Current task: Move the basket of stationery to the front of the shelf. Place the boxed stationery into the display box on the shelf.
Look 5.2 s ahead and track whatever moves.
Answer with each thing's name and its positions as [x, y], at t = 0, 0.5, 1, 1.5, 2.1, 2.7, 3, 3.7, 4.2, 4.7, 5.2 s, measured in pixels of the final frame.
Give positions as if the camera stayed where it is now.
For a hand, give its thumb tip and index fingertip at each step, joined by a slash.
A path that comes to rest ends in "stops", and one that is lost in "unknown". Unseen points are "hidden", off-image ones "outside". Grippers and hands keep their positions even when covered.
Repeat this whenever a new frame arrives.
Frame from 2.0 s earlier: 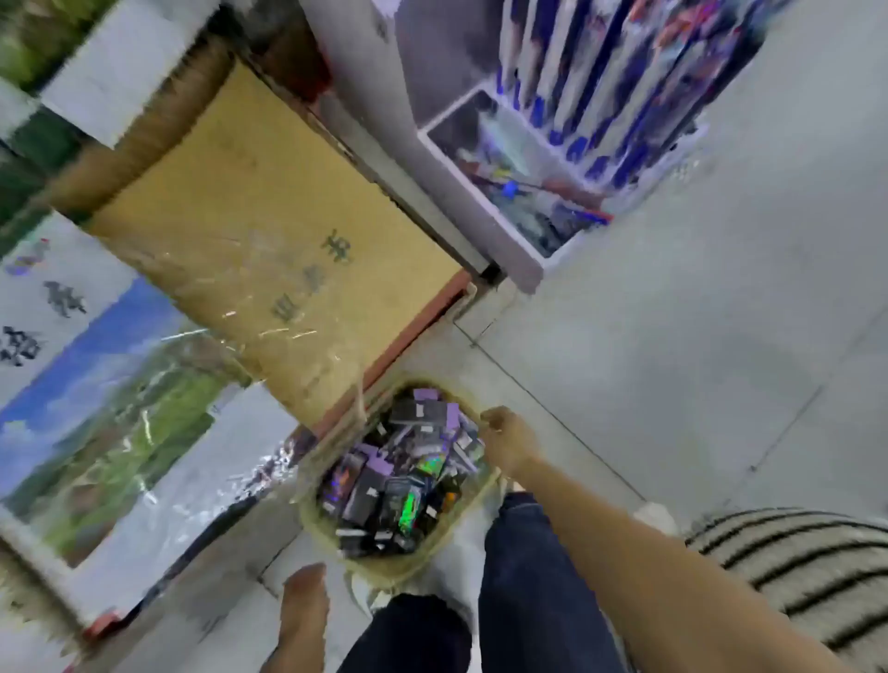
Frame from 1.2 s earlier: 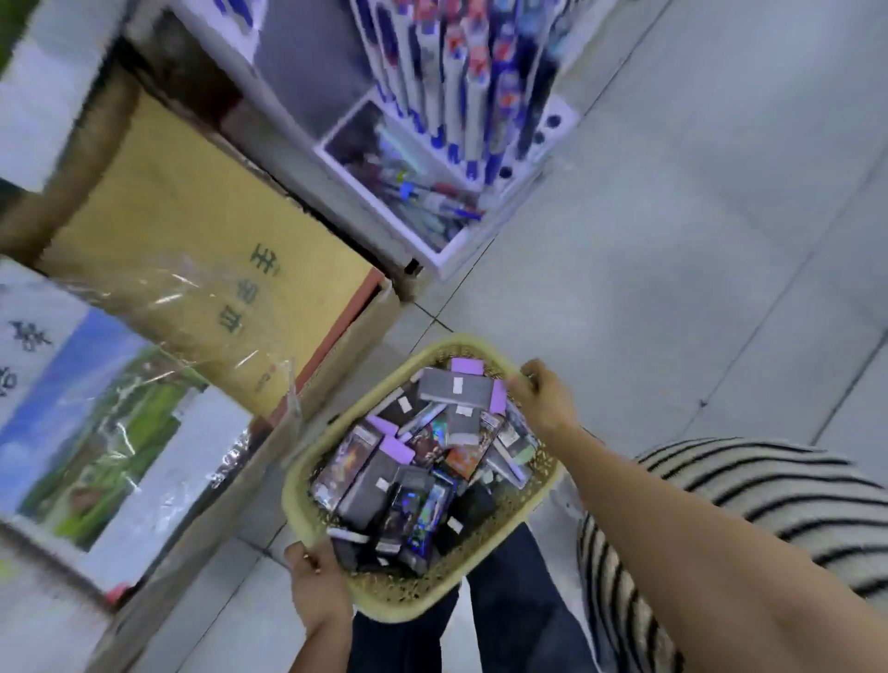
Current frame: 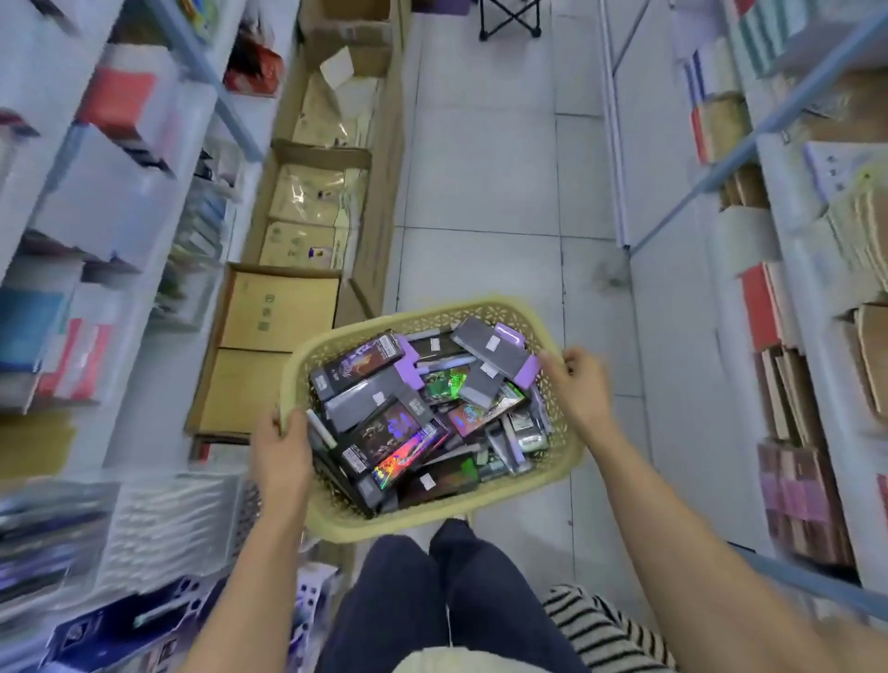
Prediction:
yellow plastic basket of stationery: [430, 419] [539, 92] outside outside outside outside outside outside outside outside [583, 0]
left hand: [295, 406]/[301, 414] [418, 39]/[415, 51] outside outside outside outside outside outside outside outside outside
right hand: [540, 351]/[551, 368] [655, 74]/[660, 94] outside outside outside outside outside outside outside [602, 2]/[599, 4] [591, 27]/[588, 30]

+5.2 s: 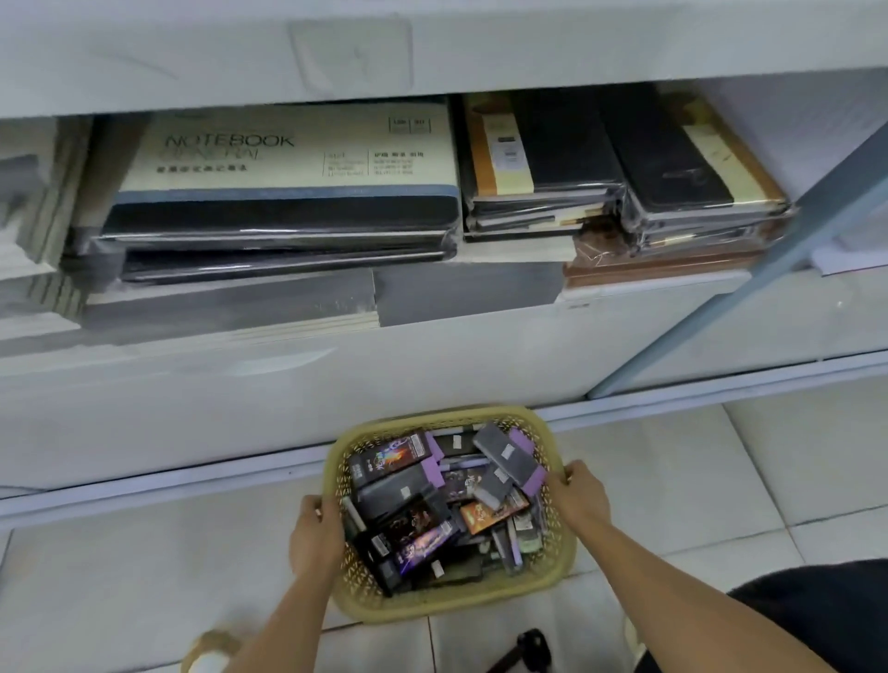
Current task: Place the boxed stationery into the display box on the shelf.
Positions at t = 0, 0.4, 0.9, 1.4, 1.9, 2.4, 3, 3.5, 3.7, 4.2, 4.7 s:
yellow plastic basket of stationery: [447, 513] [428, 548] stops
black box with purple holographic print: hidden hidden hidden hidden [435, 493] [383, 462] hidden hidden hidden hidden hidden
black box with reddish holographic print: [402, 527] [402, 527] [383, 508] [365, 489] [370, 477] [266, 420] hidden hidden hidden hidden hidden
black box with reddish holographic print: hidden hidden hidden [346, 480] [356, 473] [247, 404] hidden hidden hidden hidden hidden
left hand: [328, 495]/[330, 507] [337, 512]/[341, 517] [393, 524]/[385, 500] [381, 507]/[378, 505] [388, 488]/[388, 485] [342, 418]/[328, 420] unknown
right hand: [552, 474]/[561, 481] [472, 465]/[473, 448] [419, 522]/[423, 499] [429, 536]/[451, 518] [447, 475]/[451, 474] [399, 449]/[403, 421] unknown

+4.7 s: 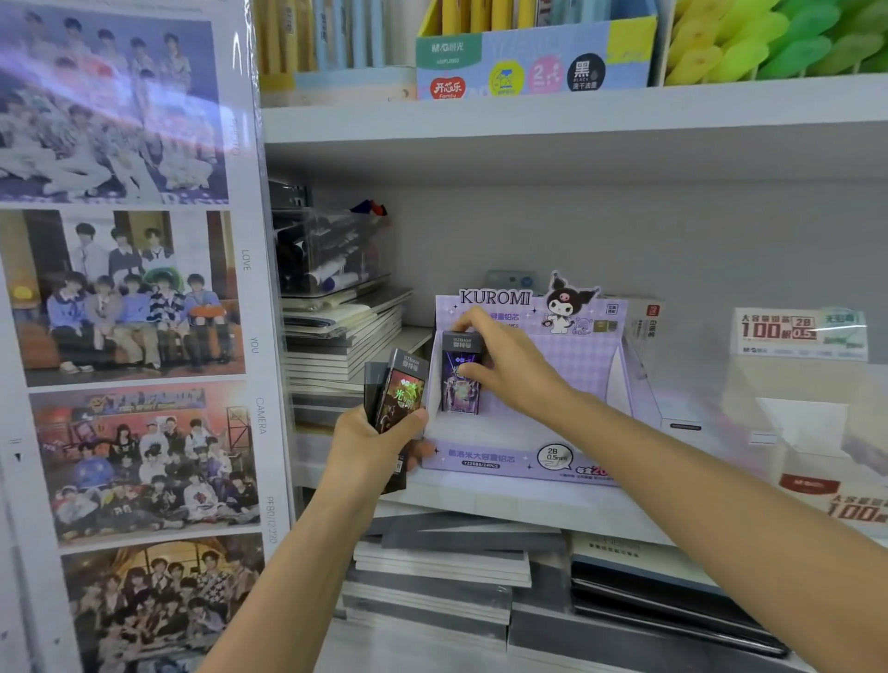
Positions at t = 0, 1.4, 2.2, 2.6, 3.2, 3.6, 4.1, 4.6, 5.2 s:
black box with reddish holographic print: [401, 398] [465, 377] [476, 382] [476, 382] hidden hidden hidden hidden hidden
black box with reddish holographic print: [373, 394] [408, 430] [452, 405] [505, 330] [459, 380] [464, 386] stops
left hand: [422, 410]/[417, 412] [421, 419]/[426, 411] [469, 409]/[480, 383] [457, 461]/[437, 395] [450, 498]/[467, 425] [478, 499]/[479, 448] outside outside outside
right hand: [459, 367]/[457, 336] [464, 341]/[456, 330] [451, 361]/[457, 361] [523, 308]/[518, 289] [463, 360]/[456, 335] [521, 404]/[510, 395] outside outside outside

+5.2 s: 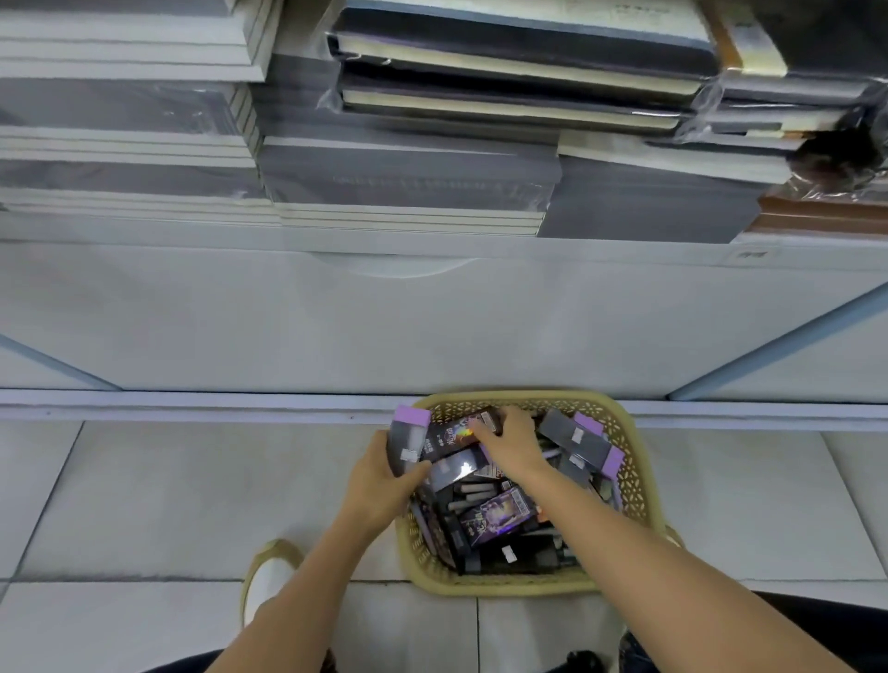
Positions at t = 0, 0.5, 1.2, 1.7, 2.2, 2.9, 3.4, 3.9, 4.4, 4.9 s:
black box with reddish holographic print: [461, 433] [471, 476] [386, 296] hidden hidden hidden hidden hidden hidden hidden
purple-capped Kuromi box: [407, 441] [401, 449] [242, 268] hidden hidden hidden hidden hidden hidden hidden
left hand: [429, 462]/[408, 452] [415, 461]/[409, 458] [367, 297]/[347, 283] unknown
right hand: [471, 420]/[496, 409] [466, 461]/[468, 459] [413, 283]/[409, 296] unknown

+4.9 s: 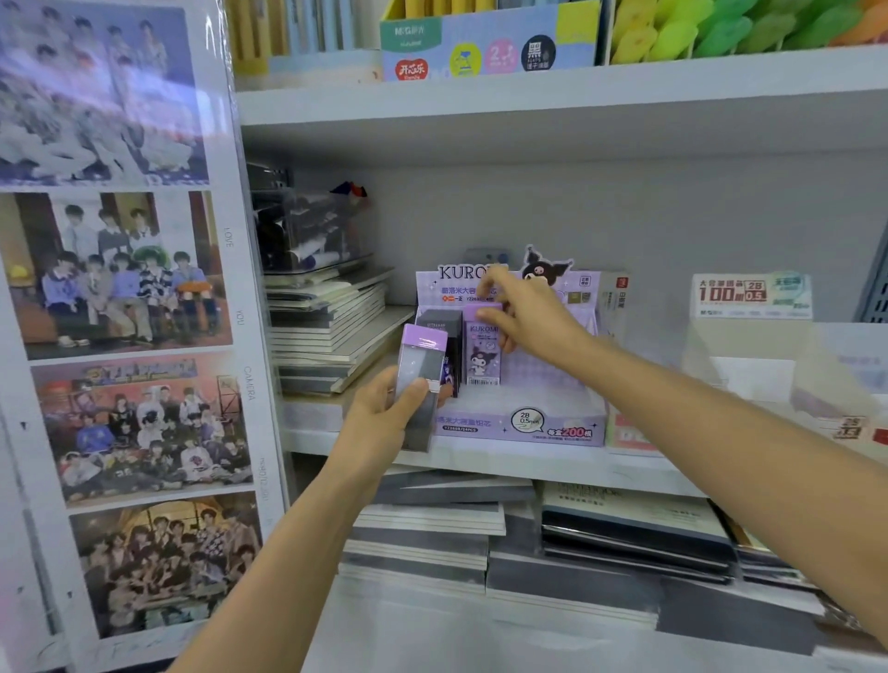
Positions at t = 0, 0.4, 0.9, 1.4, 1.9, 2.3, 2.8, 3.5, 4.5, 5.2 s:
purple-capped Kuromi box: [419, 382] [439, 376] [495, 339] [488, 345] [488, 366] stops
black box with orange print: hidden hidden hidden hidden hidden outside outside outside outside [600, 634]
black box with purple holographic print: hidden hidden hidden hidden hidden hidden hidden outside outside [510, 589]
black box with purple holographic print: outside outside outside outside outside outside outside outside outside [524, 657]
left hand: [422, 373]/[437, 366] [444, 367]/[458, 360] [483, 381]/[465, 340] [475, 462]/[478, 400] [482, 456]/[476, 391] outside outside outside outside [568, 628]/[542, 619]
right hand: [480, 313]/[480, 302] [464, 307]/[456, 299] [519, 301]/[509, 290] [496, 315]/[487, 303] [496, 331]/[490, 306] outside outside outside outside [584, 554]/[568, 521]

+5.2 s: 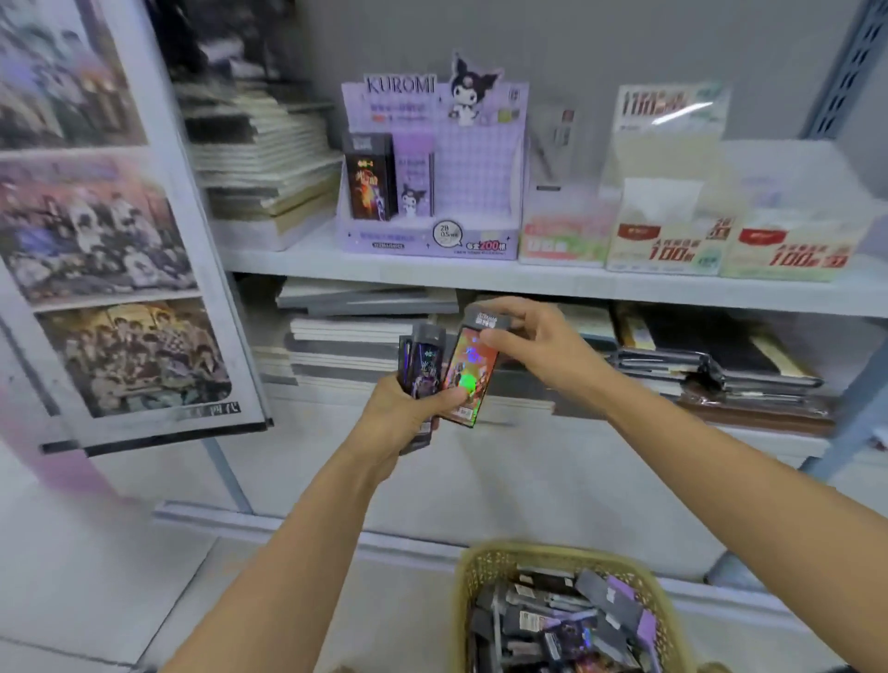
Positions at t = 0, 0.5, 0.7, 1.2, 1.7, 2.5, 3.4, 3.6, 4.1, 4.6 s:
black box with orange print: [472, 368] [398, 134] [360, 156] [351, 154] [343, 124] stops
black box with purple holographic print: [427, 372] [278, 168] [260, 163] [255, 167] [290, 164] [444, 142] [433, 120] [430, 112] [430, 112] hidden
black box with purple holographic print: [408, 377] [224, 157] [199, 147] [193, 148] [225, 143] [343, 152] [361, 137] [386, 67] [464, 58] [447, 132]
left hand: [466, 391]/[449, 388] [321, 203]/[328, 208] [305, 194]/[308, 202] [299, 197]/[305, 201] [339, 204]/[341, 200] [389, 192]/[400, 189] [411, 192]/[423, 185] [391, 172]/[388, 162] [435, 190]/[420, 149] [440, 269]/[445, 216]
right hand: [481, 333]/[470, 309] [427, 110]/[419, 90] [380, 131]/[372, 120] [358, 135]/[348, 116] [340, 123]/[341, 104] [459, 135]/[453, 119] [393, 151]/[382, 128] [448, 116]/[450, 105] [474, 68]/[470, 55] [462, 136]/[457, 125]

